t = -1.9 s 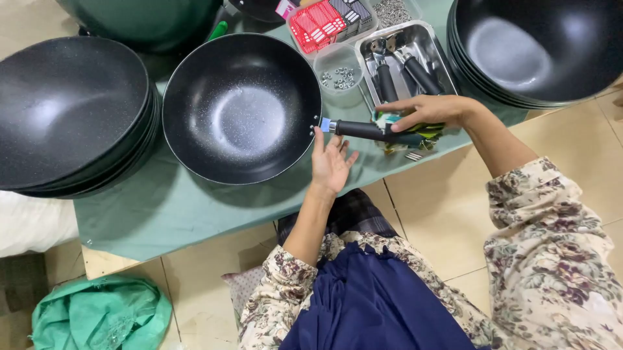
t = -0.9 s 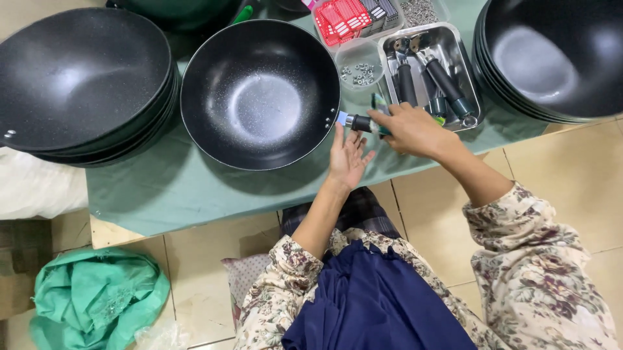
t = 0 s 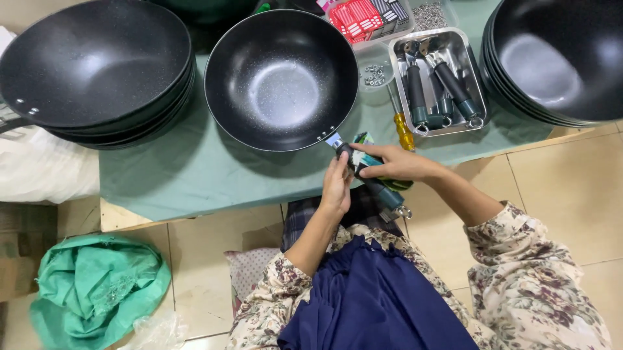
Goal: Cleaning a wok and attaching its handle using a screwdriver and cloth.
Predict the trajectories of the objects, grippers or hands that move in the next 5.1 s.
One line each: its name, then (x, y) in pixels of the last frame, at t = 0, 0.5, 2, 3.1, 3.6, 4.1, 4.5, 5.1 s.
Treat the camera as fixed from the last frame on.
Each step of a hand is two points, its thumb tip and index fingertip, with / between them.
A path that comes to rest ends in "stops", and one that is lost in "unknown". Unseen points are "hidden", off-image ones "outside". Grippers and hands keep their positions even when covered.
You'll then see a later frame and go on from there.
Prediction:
green wok with black interior and handle: (281, 81) (281, 84) (286, 103) (294, 101) stops
green patterned wiping cloth: (375, 163) (325, 193) (302, 83) (248, 117) (223, 99) (214, 89) (297, 39) (316, 79)
left hand: (348, 147)/(350, 146) (292, 172)/(301, 185) (169, 147)/(185, 140) (196, 145)/(209, 131) (200, 145)/(213, 131) (197, 143)/(212, 130) (199, 146)/(207, 131) (198, 145)/(214, 131)
right hand: (355, 174)/(349, 144) (310, 204)/(299, 173) (290, 120)/(300, 93) (250, 145)/(250, 128) (226, 129)/(213, 103) (236, 111)/(204, 108) (305, 68)/(287, 61) (324, 103)/(307, 98)

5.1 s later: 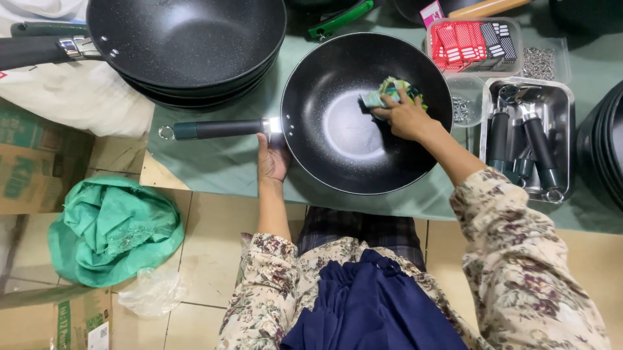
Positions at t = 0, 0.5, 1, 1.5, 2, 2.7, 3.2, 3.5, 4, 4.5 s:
green patterned wiping cloth: (391, 96) (334, 136) (370, 153) (316, 160) (364, 130) (403, 110) (388, 100) (338, 122) (382, 115) (372, 122)
right hand: (391, 124)/(374, 112) (344, 168)/(322, 155) (357, 170)/(360, 170) (314, 181)/(297, 168) (352, 162)/(345, 145) (380, 148)/(382, 123) (370, 132)/(366, 112) (333, 165)/(322, 141) (378, 147)/(371, 127) (371, 157)/(362, 137)

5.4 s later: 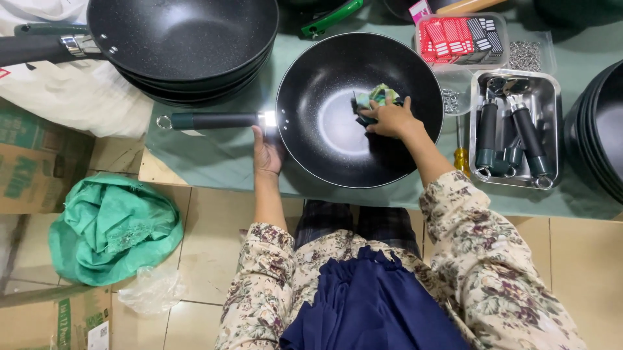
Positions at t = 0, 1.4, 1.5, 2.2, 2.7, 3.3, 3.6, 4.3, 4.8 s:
green patterned wiping cloth: (376, 101) (298, 134) (293, 131) (337, 27) (423, 64) (387, 106) (351, 78) (399, 120) (286, 134)
right hand: (367, 129)/(362, 113) (302, 150)/(286, 131) (297, 147)/(282, 126) (333, 52)/(319, 29) (411, 101)/(409, 72) (371, 144)/(373, 120) (335, 120)/(341, 96) (371, 135)/(374, 134) (278, 140)/(279, 131)

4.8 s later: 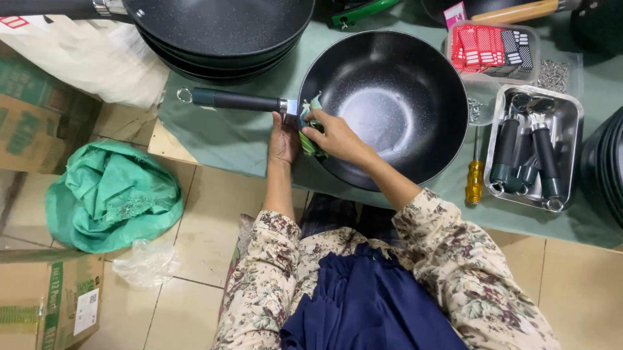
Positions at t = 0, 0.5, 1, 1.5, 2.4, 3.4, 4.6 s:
green patterned wiping cloth: (311, 124) (360, 173) (305, 96) (405, 141) (407, 93) (359, 115) (427, 44)
left hand: (274, 108)/(295, 100) (273, 111)/(296, 104) (277, 111)/(291, 102) (273, 112)/(295, 104) (311, 147)/(303, 134) stops
right hand: (303, 131)/(304, 120) (361, 182)/(356, 177) (297, 121)/(293, 101) (401, 166)/(395, 160) (396, 129)/(394, 107) (358, 139)/(354, 122) (421, 62)/(428, 41)

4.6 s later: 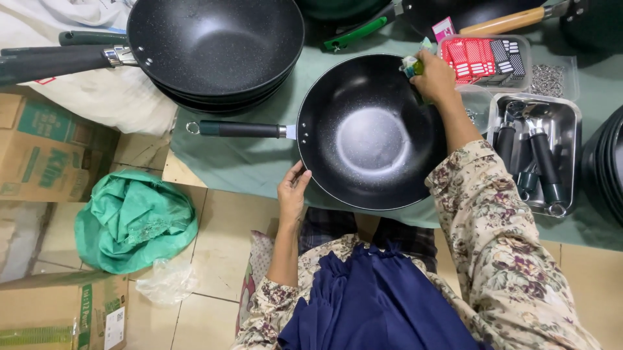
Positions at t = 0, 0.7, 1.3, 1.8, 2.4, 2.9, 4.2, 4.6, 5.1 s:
green wok with black interior and handle: (374, 131) (379, 126) (381, 131) (377, 153) (372, 144) (367, 146) (360, 138) stops
green patterned wiping cloth: (416, 62) (443, 57) (445, 159) (418, 205) (412, 196) (432, 198) (247, 129) (246, 130) (302, 113)
left hand: (309, 172)/(302, 160) (308, 179)/(300, 173) (290, 128)/(298, 126) (280, 149)/(300, 136) (299, 153)/(295, 144) (295, 159)/(295, 150) (240, 156)/(264, 150) (233, 157)/(259, 146) (238, 156)/(259, 145)
right hand: (412, 79)/(416, 59) (440, 64)/(445, 52) (445, 165)/(452, 174) (409, 202)/(422, 211) (415, 203)/(413, 200) (435, 203)/(429, 203) (244, 141)/(241, 127) (245, 141)/(241, 130) (294, 136)/(294, 121)

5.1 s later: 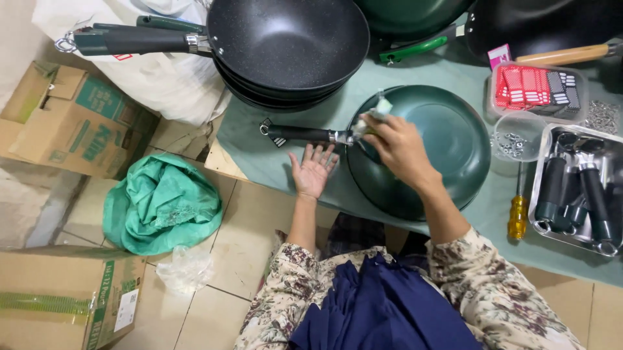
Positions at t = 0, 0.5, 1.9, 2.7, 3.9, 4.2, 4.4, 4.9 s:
green patterned wiping cloth: (373, 115) (471, 134) (389, 89) (488, 172) (350, 159) (422, 167) (471, 157) (412, 128)
left hand: (288, 152)/(310, 144) (291, 153)/(314, 146) (290, 152)/(315, 143) (293, 153)/(317, 142) (297, 151)/(321, 137) (299, 151)/(326, 140) (304, 148)/(333, 140) (305, 148)/(335, 142)
right hand: (360, 137)/(362, 122) (469, 137)/(471, 135) (385, 84)/(386, 88) (501, 169)/(501, 153) (347, 171)/(351, 174) (414, 176)/(422, 177) (477, 155)/(480, 141) (409, 139)/(413, 137)

